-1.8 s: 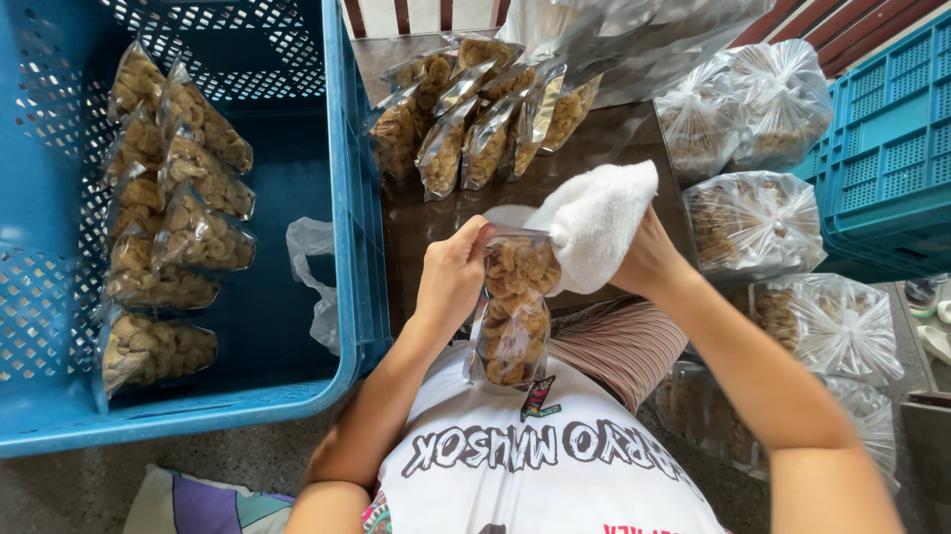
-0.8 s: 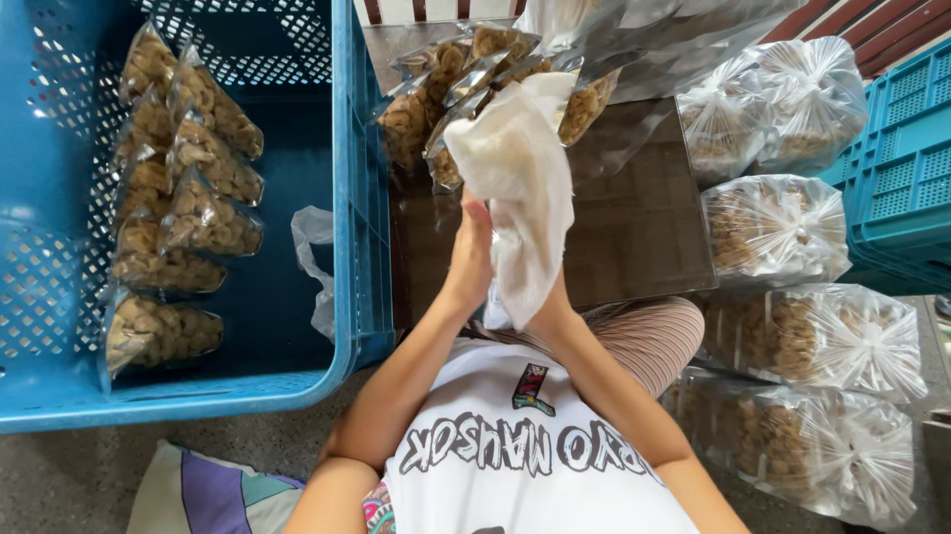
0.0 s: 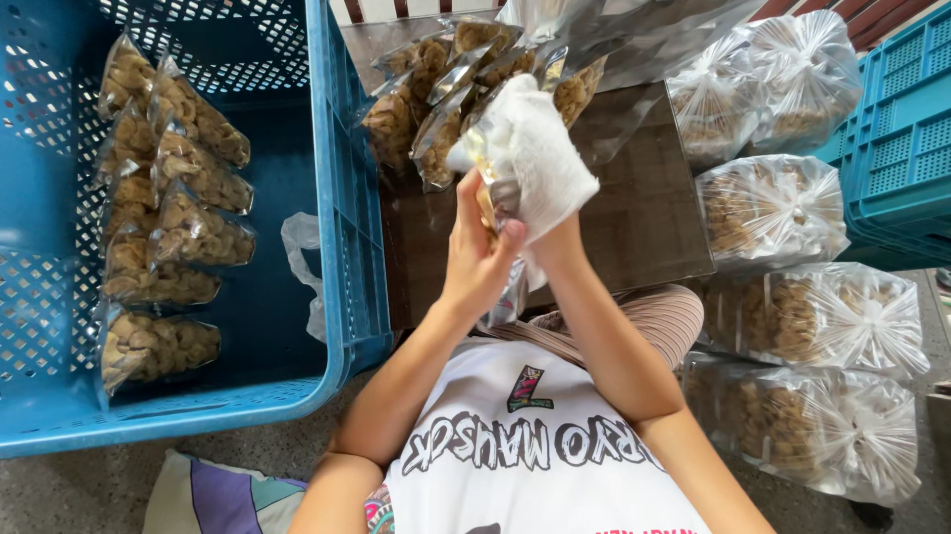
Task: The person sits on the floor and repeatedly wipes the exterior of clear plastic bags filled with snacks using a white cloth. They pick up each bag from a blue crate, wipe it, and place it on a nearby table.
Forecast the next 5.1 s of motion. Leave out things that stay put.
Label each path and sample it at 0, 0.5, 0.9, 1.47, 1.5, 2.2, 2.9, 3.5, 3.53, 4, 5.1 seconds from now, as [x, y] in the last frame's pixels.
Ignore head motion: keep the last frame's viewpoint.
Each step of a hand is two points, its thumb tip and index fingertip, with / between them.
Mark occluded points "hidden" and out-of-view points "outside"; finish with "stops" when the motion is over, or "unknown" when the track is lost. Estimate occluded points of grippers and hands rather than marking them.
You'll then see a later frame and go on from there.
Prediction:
white cloth: [538, 160] [521, 221] [531, 225] [553, 225] [544, 220] [551, 253] [534, 226] [517, 205] [507, 207] [312, 205] [551, 256]
clear snack pouch: [490, 208] [448, 112] [441, 121] [463, 157] [456, 151] [522, 153] [558, 136] [567, 134] stops
clear snack pouch: [201, 234] [201, 234] [201, 234] [201, 234] [201, 234] [201, 234] [201, 234] [201, 234] [201, 234] [168, 252] [470, 333]
left hand: [510, 219]/[477, 163] [460, 178]/[433, 127] [460, 178]/[434, 151] [409, 142]/[405, 115] [411, 144]/[413, 117] [511, 150]/[510, 119] [542, 163]/[535, 121] [563, 137]/[557, 88] [543, 147]/[535, 104] [155, 255]/[121, 248] [457, 228]/[457, 234]
right hand: [503, 183]/[511, 146] [484, 221]/[490, 187] [470, 210]/[486, 174] [498, 252]/[517, 216] [492, 258]/[508, 221] [520, 218]/[535, 197] [541, 167]/[539, 159] [495, 201]/[493, 178] [483, 191]/[481, 166] [284, 153]/[277, 146] [509, 233]/[515, 216]

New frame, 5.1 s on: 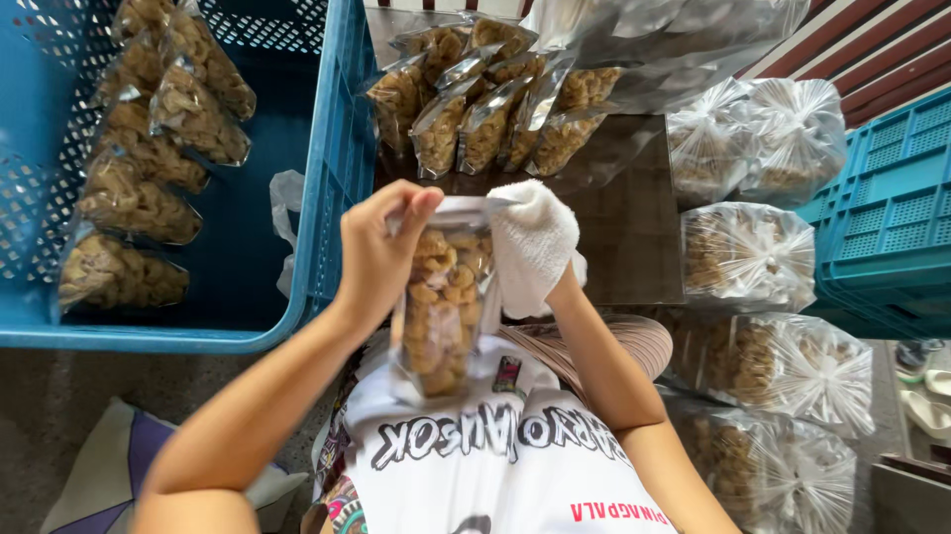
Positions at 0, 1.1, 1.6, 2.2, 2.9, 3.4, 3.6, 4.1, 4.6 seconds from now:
white cloth: [532, 245] [521, 251] [508, 229] [521, 220] [554, 231] [561, 246] [590, 249] [583, 235] [540, 182]
clear snack pouch: [443, 301] [461, 320] [473, 331] [482, 329] [491, 317] [499, 308] [498, 301] [530, 228] [520, 245]
left hand: [443, 195]/[442, 204] [488, 231]/[490, 219] [482, 247]/[485, 248] [503, 228]/[510, 232] [521, 238]/[531, 227] [513, 220]/[521, 214] [515, 204]/[517, 205] [517, 142]/[509, 127] [516, 210]/[535, 176]
right hand: [494, 217]/[502, 202] [507, 291]/[516, 240] [509, 263]/[505, 241] [516, 263]/[524, 232] [554, 254]/[560, 225] [556, 257]/[564, 241] [585, 258]/[591, 243] [562, 232]/[548, 214] [544, 198]/[560, 153]

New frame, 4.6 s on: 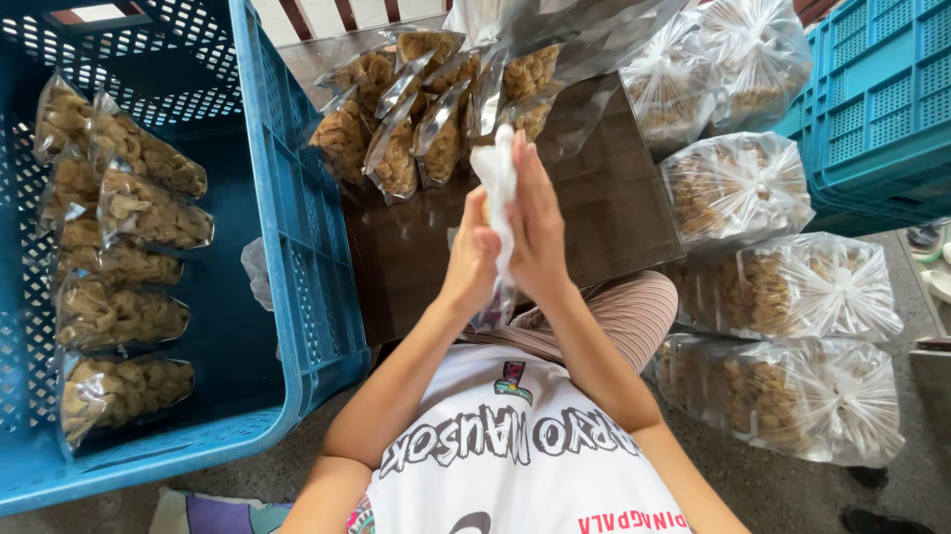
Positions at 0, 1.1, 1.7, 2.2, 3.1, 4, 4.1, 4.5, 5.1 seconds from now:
white cloth: [498, 193] [498, 248] [518, 261] [534, 247] [468, 274] [94, 316] [125, 284] [227, 240] [116, 256]
clear snack pouch: [495, 260] [427, 155] [475, 172] [536, 181] [378, 207] hidden hidden hidden hidden
clear snack pouch: [156, 212] [156, 212] [156, 212] [156, 212] [156, 212] [121, 231] [117, 233] [104, 240] outside
left hand: [479, 230]/[494, 185] [437, 195]/[408, 162] [426, 180]/[421, 162] [539, 215]/[510, 170] [373, 227]/[336, 194] outside outside [98, 253]/[79, 254] outside
right hand: [506, 209]/[512, 158] [473, 263]/[492, 221] [516, 262]/[514, 241] [525, 224]/[547, 184] [389, 249]/[405, 199] [165, 316]/[154, 293] [81, 260]/[68, 253] [75, 131]/[62, 145] [26, 230]/outside

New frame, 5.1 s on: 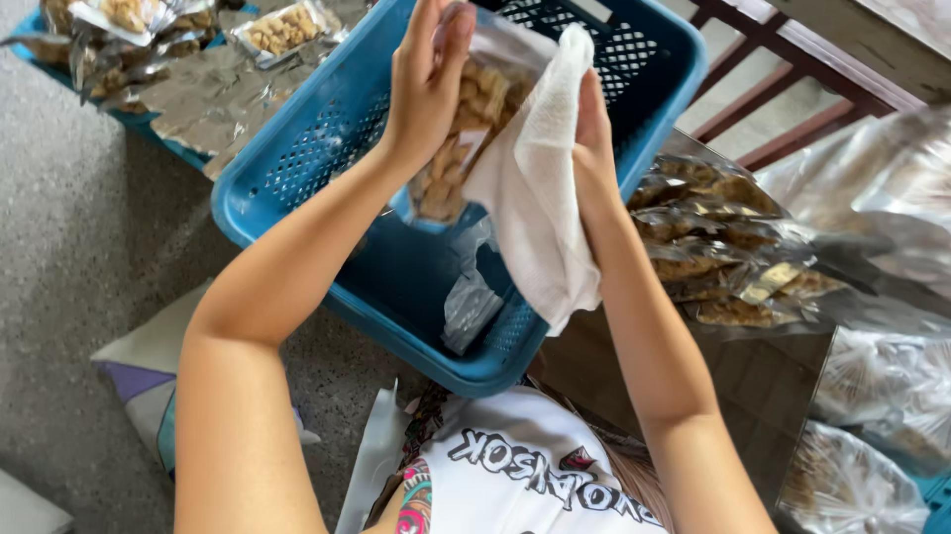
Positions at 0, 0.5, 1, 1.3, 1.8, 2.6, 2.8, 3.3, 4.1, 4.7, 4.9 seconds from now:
white cloth: [542, 185] [735, 414] [754, 481] [756, 481] [755, 484] [752, 469] [752, 475] [771, 467] [755, 470] [725, 472] [714, 462]
clear snack pouch: [468, 126] [558, 380] [696, 464] [671, 459] [664, 464] [664, 464] [666, 467] [669, 468] [663, 456] [650, 469] [650, 466]
left hand: [464, 39]/[467, 18] [752, 450]/[805, 448] [798, 427]/[807, 432] [761, 422]/[747, 413] [756, 434]/[763, 416] [756, 437]/[766, 426] [746, 426]/[758, 425] [743, 420]/[765, 424] [743, 408]/[748, 406] [730, 438]/[744, 430] [740, 436]/[746, 426]
right hand: [533, 129]/[568, 59] [718, 372]/[729, 359] [796, 472]/[799, 448] [785, 499]/[801, 460] [770, 508]/[761, 499] [745, 454]/[781, 447] [765, 445]/[776, 441] [798, 494]/[784, 457] [793, 496]/[783, 459] [760, 449]/[767, 432] [753, 445]/[763, 435]

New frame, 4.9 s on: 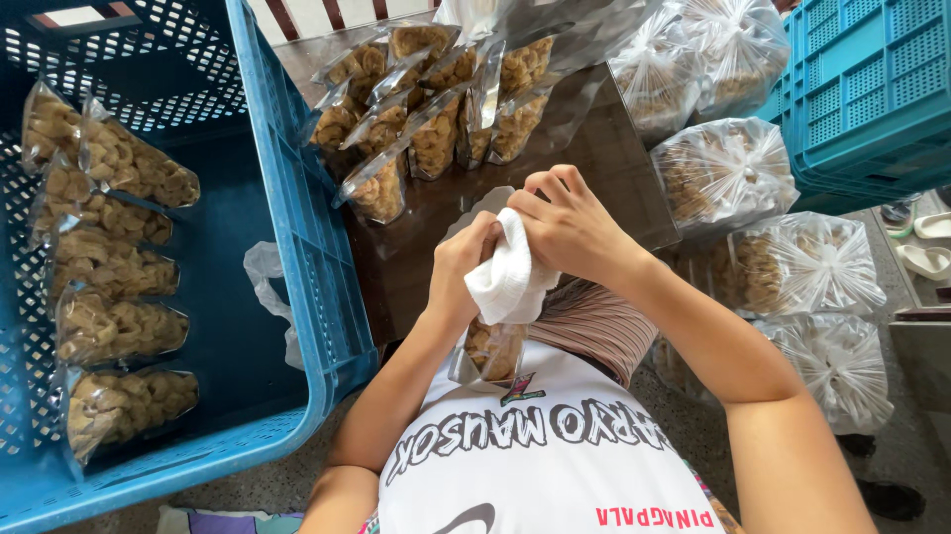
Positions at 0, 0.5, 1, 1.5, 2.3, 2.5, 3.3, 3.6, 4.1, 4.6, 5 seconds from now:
white cloth: [513, 274] [563, 265] [529, 210] [521, 228] [536, 140] [511, 165] [514, 242] [510, 188] [503, 217] [496, 240] [518, 226]
clear snack pouch: [495, 319] [504, 292] [496, 247] [490, 218] [510, 223] [494, 221] [479, 160] [485, 202] [447, 141] [419, 126] [420, 140]
left hand: [503, 239]/[497, 229] [484, 210]/[487, 219] [470, 155]/[480, 167] [443, 129]/[454, 127] [528, 226]/[510, 173] [507, 232]/[485, 170] [481, 218]/[470, 150] [515, 222]/[499, 164] [425, 199]/[432, 186] [361, 165]/[395, 154] [343, 178]/[390, 165]
right hand: [522, 233]/[519, 219] [550, 226]/[559, 212] [553, 229]/[517, 218] [544, 241]/[509, 228] [533, 177]/[512, 174] [535, 170]/[504, 176] [481, 227]/[501, 186] [495, 208]/[532, 152] [465, 220]/[519, 163] [465, 240]/[490, 187] [516, 182]/[500, 175]

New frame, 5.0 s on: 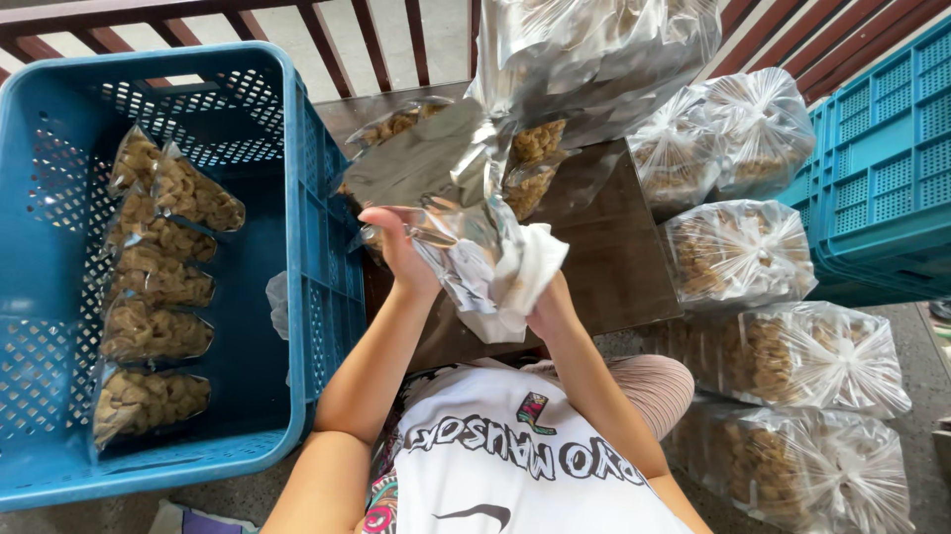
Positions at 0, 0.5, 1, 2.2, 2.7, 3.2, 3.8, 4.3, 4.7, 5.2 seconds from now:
white cloth: [520, 279] [489, 277] [479, 234] [468, 307] [290, 293] [201, 192] [225, 189] [242, 167] [460, 290] [569, 299]
clear snack pouch: [438, 193] [467, 196] [461, 206] [439, 204] hidden hidden hidden hidden [431, 210] [431, 210]
clear snack pouch: [196, 193] [196, 193] [196, 193] [196, 193] [196, 193] [196, 193] [171, 192] [99, 180] [352, 374] [462, 363]
left hand: [366, 218]/[410, 212] [400, 179]/[388, 140] [437, 276]/[443, 207] [431, 251]/[410, 212] [267, 259]/[257, 227] unknown
right hand: [522, 238]/[509, 231] [485, 277]/[494, 245] [455, 256]/[477, 194] [449, 240]/[459, 220] [257, 254]/[241, 218] [158, 174]/[156, 158] [177, 110]/[172, 100] [192, 145]/[186, 145] [413, 300]/[411, 286] [518, 297]/[521, 289]

